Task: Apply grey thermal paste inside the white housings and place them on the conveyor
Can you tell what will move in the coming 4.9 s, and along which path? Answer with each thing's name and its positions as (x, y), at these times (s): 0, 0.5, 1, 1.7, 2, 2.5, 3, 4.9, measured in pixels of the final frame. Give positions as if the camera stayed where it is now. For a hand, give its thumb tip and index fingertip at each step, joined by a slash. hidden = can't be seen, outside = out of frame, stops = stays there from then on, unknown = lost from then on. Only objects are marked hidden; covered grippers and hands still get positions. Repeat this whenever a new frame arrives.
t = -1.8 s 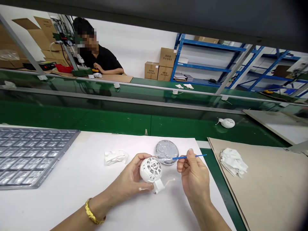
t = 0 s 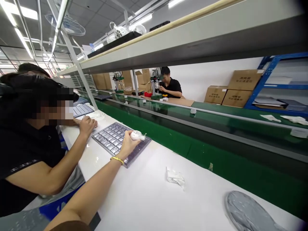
round white housing: (137, 135) (145, 136) (160, 137) (160, 137) hidden hidden hidden hidden

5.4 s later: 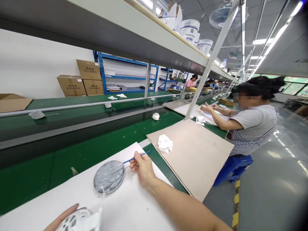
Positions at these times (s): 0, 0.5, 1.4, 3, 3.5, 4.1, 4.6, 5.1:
thin blue brush: (132, 159) (135, 160) (121, 185) hidden hidden (130, 162) (131, 159) (133, 159)
round white housing: (91, 191) outside outside outside hidden hidden hidden hidden
round white housing: (156, 116) (156, 116) (156, 116) (156, 116) (156, 116) (156, 116) (123, 128) (85, 135)
right hand: (136, 150)/(135, 158) (135, 154)/(136, 159) (122, 177)/(122, 183) unknown

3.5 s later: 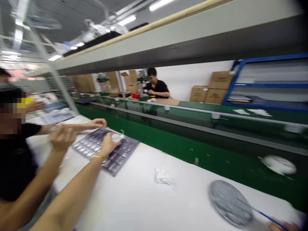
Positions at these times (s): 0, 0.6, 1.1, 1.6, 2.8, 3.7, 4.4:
thin blue brush: hidden (276, 212) (276, 208) (285, 214) (282, 216) (289, 216) (294, 216)
round white housing: (280, 165) (280, 165) (260, 152) (216, 135) (215, 224) (218, 210) (231, 198)
left hand: (118, 139)/(115, 135) (218, 152)/(219, 142) (264, 158)/(264, 151) (219, 133)/(218, 130) outside/(216, 212) outside/(218, 195) (240, 221)/(231, 186)

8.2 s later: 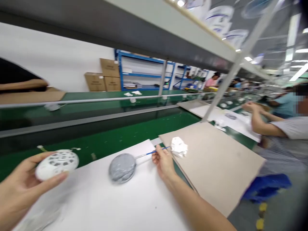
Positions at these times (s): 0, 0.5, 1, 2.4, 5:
thin blue brush: (152, 152) (148, 155) (146, 157) (133, 162) (161, 151)
right hand: (158, 144)/(157, 151) (145, 151)/(146, 154) (145, 152)/(147, 156) (135, 151)/(137, 159) (168, 140)/(166, 149)

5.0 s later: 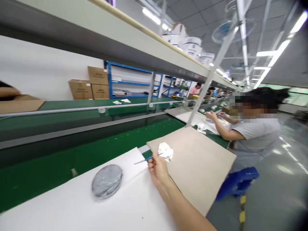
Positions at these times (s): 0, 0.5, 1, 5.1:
thin blue brush: (148, 159) (160, 157) (171, 149) hidden
right hand: (154, 148)/(154, 157) (165, 149)/(163, 156) (176, 143)/(174, 148) unknown

